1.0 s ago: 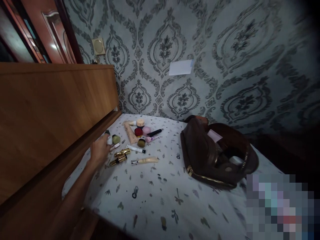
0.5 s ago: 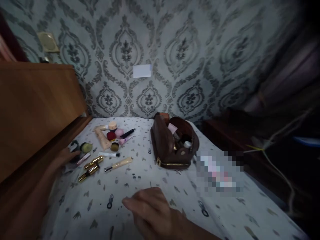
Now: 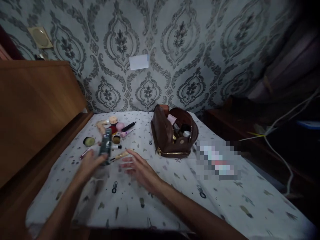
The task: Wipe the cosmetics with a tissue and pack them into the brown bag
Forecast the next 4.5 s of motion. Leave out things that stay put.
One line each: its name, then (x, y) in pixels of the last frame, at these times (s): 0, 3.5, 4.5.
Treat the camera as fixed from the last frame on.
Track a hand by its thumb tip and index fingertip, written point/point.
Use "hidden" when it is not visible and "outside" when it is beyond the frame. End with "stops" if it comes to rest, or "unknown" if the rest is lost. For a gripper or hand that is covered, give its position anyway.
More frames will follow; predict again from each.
dark bottle with green cap: (106, 145) (136, 161) (140, 162)
white tissue: hidden (119, 154) (129, 165)
left hand: (106, 152)/(103, 150) (128, 147)/(135, 153) (142, 172)/(143, 156)
right hand: (132, 156)/(127, 152) (140, 153)/(131, 160) (142, 154)/(141, 151)

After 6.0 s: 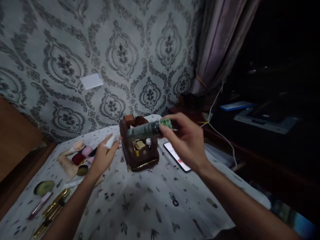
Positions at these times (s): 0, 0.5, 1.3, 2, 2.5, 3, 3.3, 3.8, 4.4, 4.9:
dark bottle with green cap: (149, 129) (141, 113) (128, 121) (127, 122) (129, 122) hidden hidden hidden hidden hidden
white tissue: (110, 141) (136, 131) (130, 135) (130, 134) (130, 134) (130, 133) (125, 133) (122, 135) (128, 142) (123, 143)
left hand: (119, 139)/(122, 143) (132, 131)/(136, 129) (126, 135)/(133, 132) (125, 135)/(134, 132) (126, 134)/(135, 130) (125, 133)/(135, 129) (125, 133)/(131, 129) (127, 132)/(130, 132) (118, 140)/(130, 136) (117, 143)/(130, 135)
right hand: (158, 126)/(158, 124) (142, 104)/(142, 105) (130, 124)/(129, 124) (130, 124)/(128, 124) (132, 127)/(130, 125) (130, 120)/(128, 121) (129, 125)/(128, 127) (132, 129)/(129, 129) stops

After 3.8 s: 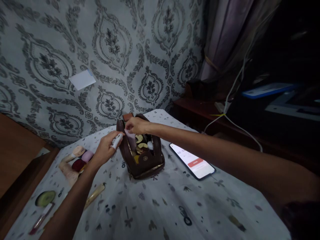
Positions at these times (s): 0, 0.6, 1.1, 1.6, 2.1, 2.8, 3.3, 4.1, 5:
white tissue: (117, 141) (124, 149) (118, 151) (107, 165) (97, 182) (105, 211) (91, 195) hidden (65, 216)
slim black cosmetic tube: (95, 155) (95, 155) (95, 155) (95, 155) (95, 155) (95, 155) (95, 155) (96, 148) (81, 216)
left hand: (122, 138)/(126, 136) (113, 148)/(127, 142) (112, 151)/(127, 140) (101, 167)/(115, 144) (89, 187)/(103, 165) (103, 225)/(104, 202) (88, 188)/(90, 189) (96, 157)/(94, 152) (64, 191)/(69, 196)
right hand: (130, 132)/(126, 132) (132, 133)/(127, 134) (130, 135)/(126, 135) (129, 135)/(125, 136) (130, 132)/(126, 132) (91, 194)/(89, 197) (94, 196)/(95, 194) (99, 185)/(100, 176) (79, 230)/(84, 212)

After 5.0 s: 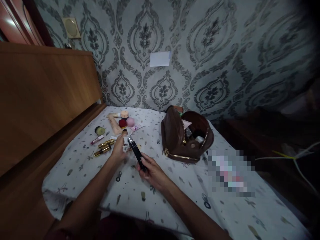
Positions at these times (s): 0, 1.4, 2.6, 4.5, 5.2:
white tissue: (125, 147) (141, 159) (130, 143) (183, 126) (190, 119)
slim black cosmetic tube: (137, 153) (146, 145) (143, 146) (250, 125) (205, 112)
left hand: (130, 132)/(129, 137) (148, 152)/(144, 153) (132, 145)/(135, 137) (187, 128)/(188, 127) (191, 122)/(188, 125)
right hand: (140, 158)/(135, 152) (152, 149)/(151, 146) (155, 147)/(157, 152) (297, 121)/(278, 129) (221, 105)/(221, 111)

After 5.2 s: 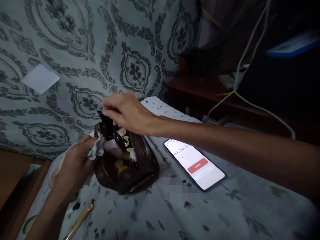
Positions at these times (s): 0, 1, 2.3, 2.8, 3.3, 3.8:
white tissue: (96, 147) (97, 149) (91, 145) (84, 148) (79, 157) (74, 176)
left hand: (100, 150)/(100, 155) (97, 151)/(101, 153) (97, 146)/(101, 141) (92, 150)/(94, 142) (85, 158)/(90, 149) (81, 178)/(84, 169)
right hand: (105, 110)/(110, 117) (110, 132)/(109, 137) (108, 134)/(105, 141) (107, 140)/(109, 145) (114, 135)/(107, 143) (114, 135)/(104, 144)

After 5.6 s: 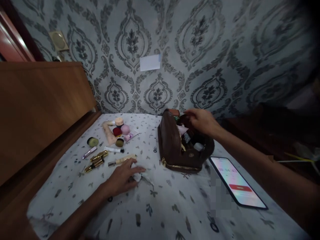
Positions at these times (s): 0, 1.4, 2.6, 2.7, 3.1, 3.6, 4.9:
white tissue: (138, 177) (113, 152) (127, 160) (129, 161) (135, 165) (131, 164) (110, 156)
beige tube with silver cap: (123, 160) (121, 161) (133, 150) (134, 152) (142, 150) (134, 153) (126, 167)
left hand: (136, 181)/(145, 169) (109, 153)/(113, 150) (131, 158)/(132, 154) (133, 161)/(134, 154) (136, 168)/(139, 155) (133, 166)/(133, 155) (114, 150)/(116, 145)
right hand: (188, 117)/(181, 115) (126, 161)/(121, 156) (124, 171)/(125, 165) (127, 170)/(128, 166) (136, 169)/(136, 155) (136, 169)/(133, 157) (122, 177)/(122, 175)

